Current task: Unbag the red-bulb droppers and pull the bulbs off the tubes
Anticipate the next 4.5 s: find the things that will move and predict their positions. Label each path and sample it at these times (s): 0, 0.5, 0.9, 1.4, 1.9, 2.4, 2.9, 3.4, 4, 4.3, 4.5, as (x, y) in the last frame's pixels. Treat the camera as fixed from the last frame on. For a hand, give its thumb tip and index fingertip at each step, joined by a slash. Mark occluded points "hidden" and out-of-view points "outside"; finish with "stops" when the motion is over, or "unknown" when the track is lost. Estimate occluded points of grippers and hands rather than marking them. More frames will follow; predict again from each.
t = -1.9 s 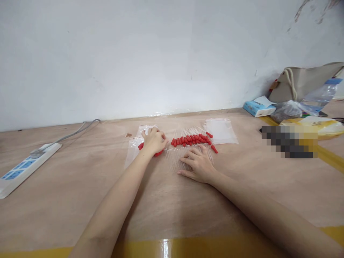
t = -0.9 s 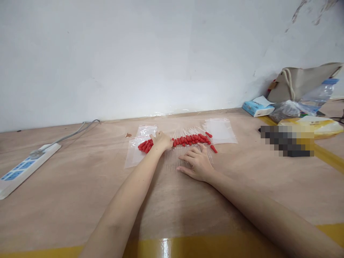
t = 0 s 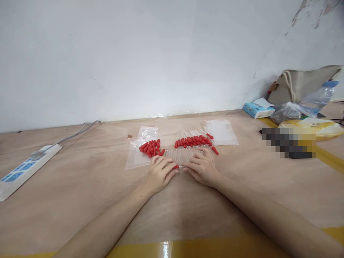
red rubber bulb: (175, 167) (171, 168) (158, 142) (143, 137) (147, 140) hidden hidden hidden hidden hidden hidden
clear dropper tube: (185, 166) (183, 167) (186, 153) (184, 161) hidden hidden hidden hidden hidden hidden hidden
red rubber bulb: (176, 145) (176, 145) (176, 145) (176, 145) (176, 145) (176, 145) (170, 137) (173, 164) (175, 170) stops
clear dropper tube: hidden hidden hidden hidden hidden hidden (171, 129) (185, 164) (184, 170) stops
left hand: (176, 171)/(178, 165) (170, 168)/(170, 171) (154, 150)/(158, 143) (142, 139)/(139, 136) (146, 140)/(144, 142) (170, 143)/(168, 145) (170, 141)/(167, 144) (169, 167)/(170, 165) (175, 171)/(174, 170) (174, 171)/(174, 173) (173, 172)/(172, 173)
right hand: (185, 167)/(183, 166) (190, 167)/(185, 166) (191, 156)/(187, 154) (182, 166)/(182, 161) (180, 173)/(181, 160) (183, 165)/(185, 157) (187, 159)/(188, 151) (185, 165)/(183, 157) (185, 171)/(182, 169) (187, 171)/(183, 170) (189, 171)/(183, 170)

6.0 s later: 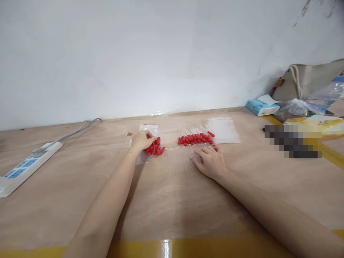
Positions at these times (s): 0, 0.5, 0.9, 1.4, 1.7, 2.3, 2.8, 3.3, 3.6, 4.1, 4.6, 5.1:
red rubber bulb: (180, 141) (179, 140) (171, 144) (174, 167) (174, 169) (175, 172) (164, 165) (139, 140) (143, 134) hidden hidden hidden
clear dropper tube: hidden hidden (177, 133) (186, 165) (184, 168) (183, 172) (189, 163) (200, 148) (198, 154) hidden hidden hidden
left hand: (156, 137)/(152, 138) (182, 143)/(177, 145) (168, 147)/(167, 148) (169, 170)/(172, 165) (174, 172)/(176, 167) (172, 172)/(173, 174) (162, 166)/(167, 165) (139, 142)/(136, 136) (141, 136)/(137, 133) (143, 135)/(141, 137) (186, 140)/(180, 141) (184, 137)/(180, 140)
right hand: (193, 156)/(196, 153) (201, 149)/(200, 149) (198, 152)/(197, 143) (188, 166)/(185, 159) (186, 169)/(182, 165) (190, 171)/(180, 170) (197, 163)/(189, 160) (205, 150)/(201, 149) (201, 153)/(198, 150) (197, 155)/(197, 152) (208, 144)/(206, 151) (205, 144)/(203, 151)

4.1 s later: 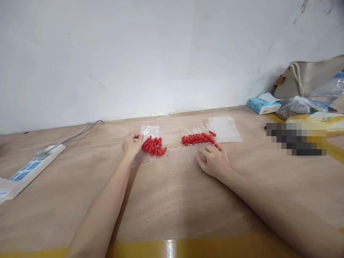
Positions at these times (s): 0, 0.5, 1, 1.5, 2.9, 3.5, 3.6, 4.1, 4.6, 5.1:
red rubber bulb: (183, 140) (183, 138) (185, 140) (173, 154) (164, 157) (145, 143) (144, 140) (149, 137) hidden hidden
clear dropper tube: hidden hidden hidden (184, 146) (196, 149) (197, 157) hidden hidden hidden hidden
clear dropper tube: hidden hidden hidden (173, 132) (173, 132) (173, 132) (173, 132) (173, 132) (174, 130) (180, 127)
left hand: (144, 136)/(143, 138) (187, 140)/(182, 141) (186, 137)/(182, 140) (170, 157)/(169, 157) (161, 160)/(165, 156) (146, 145)/(142, 142) (144, 142)/(140, 139) (149, 135)/(147, 138) (168, 138)/(163, 139) (170, 136)/(168, 137)
right hand: (199, 155)/(199, 152) (210, 143)/(208, 151) (207, 144)/(205, 150) (199, 153)/(199, 141) (201, 152)/(196, 149) (196, 156)/(195, 152) (194, 157)/(195, 152) (192, 159)/(195, 154) (192, 158)/(195, 153) (195, 154)/(199, 141)

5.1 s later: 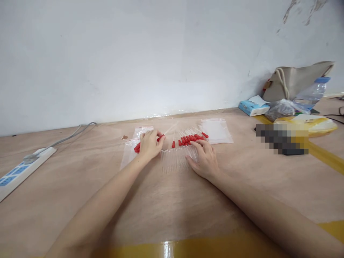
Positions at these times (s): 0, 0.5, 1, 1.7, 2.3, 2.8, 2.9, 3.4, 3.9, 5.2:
red rubber bulb: (161, 137) (165, 171) (168, 174) (156, 158) (148, 138) hidden hidden hidden hidden hidden
clear dropper tube: (170, 129) (173, 171) (174, 175) (182, 153) (184, 162) hidden hidden hidden hidden hidden
red rubber bulb: (174, 145) (174, 145) (174, 145) (174, 145) (174, 145) (174, 145) (174, 145) (171, 142) (163, 165) (156, 168)
clear dropper tube: (174, 135) (174, 135) (174, 135) (174, 135) (174, 135) (174, 135) (174, 135) (174, 134) (175, 163) (181, 162)
left hand: (163, 138)/(161, 139) (169, 173)/(167, 172) (167, 175)/(168, 174) (154, 161)/(158, 156) (151, 139)/(149, 138) (159, 139)/(156, 141) (167, 140)/(162, 143) (173, 141)/(169, 145) (163, 165)/(161, 165) (158, 167)/(160, 166)
right hand: (188, 156)/(191, 143) (177, 170)/(175, 166) (181, 173)/(176, 172) (189, 154)/(184, 151) (181, 161)/(182, 156) (179, 164)/(182, 157) (179, 165)/(182, 156) (181, 163)/(184, 152) (183, 166)/(180, 154) (188, 164)/(183, 160)

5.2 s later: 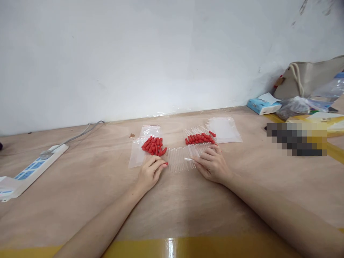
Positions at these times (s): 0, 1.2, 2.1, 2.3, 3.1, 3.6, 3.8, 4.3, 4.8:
red rubber bulb: (165, 165) (148, 139) hidden hidden hidden hidden hidden hidden hidden
red rubber bulb: (187, 142) (187, 142) (186, 139) (186, 138) (174, 163) (175, 170) (175, 171) (167, 166) (149, 142)
clear dropper tube: hidden hidden hidden hidden (186, 162) (184, 170) (183, 171) (191, 162) (194, 150)
left hand: (165, 165)/(168, 164) (152, 139)/(149, 138) (195, 140)/(187, 141) (195, 140)/(188, 142) (170, 166)/(170, 164) (176, 171)/(174, 171) (175, 172)/(174, 173) (167, 167)/(169, 169) (150, 150)/(151, 143)
right hand: (196, 162)/(191, 159) (183, 175)/(184, 156) (196, 151)/(197, 152) (196, 151)/(197, 152) (187, 163)/(183, 157) (187, 170)/(183, 168) (189, 171)/(182, 171) (197, 163)/(189, 162) (196, 151)/(193, 150)

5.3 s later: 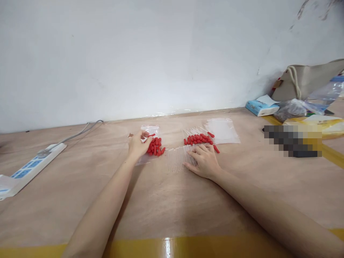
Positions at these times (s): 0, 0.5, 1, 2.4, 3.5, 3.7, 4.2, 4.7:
red rubber bulb: (185, 142) (185, 142) (185, 140) (174, 168) (138, 135) (141, 136) (142, 143) hidden
clear dropper tube: hidden hidden hidden (182, 169) (187, 150) (186, 154) hidden hidden
left hand: (150, 137)/(148, 135) (155, 137)/(152, 139) (189, 142)/(183, 145) (175, 171)/(176, 167) (139, 139)/(138, 134) (142, 138)/(139, 136) (143, 136)/(144, 140) (162, 136)/(161, 136)
right hand: (185, 163)/(188, 154) (186, 162)/(189, 153) (199, 150)/(199, 153) (185, 169)/(180, 167) (190, 153)/(187, 154) (188, 155)/(184, 156) (179, 164)/(181, 157) (179, 166)/(181, 158)

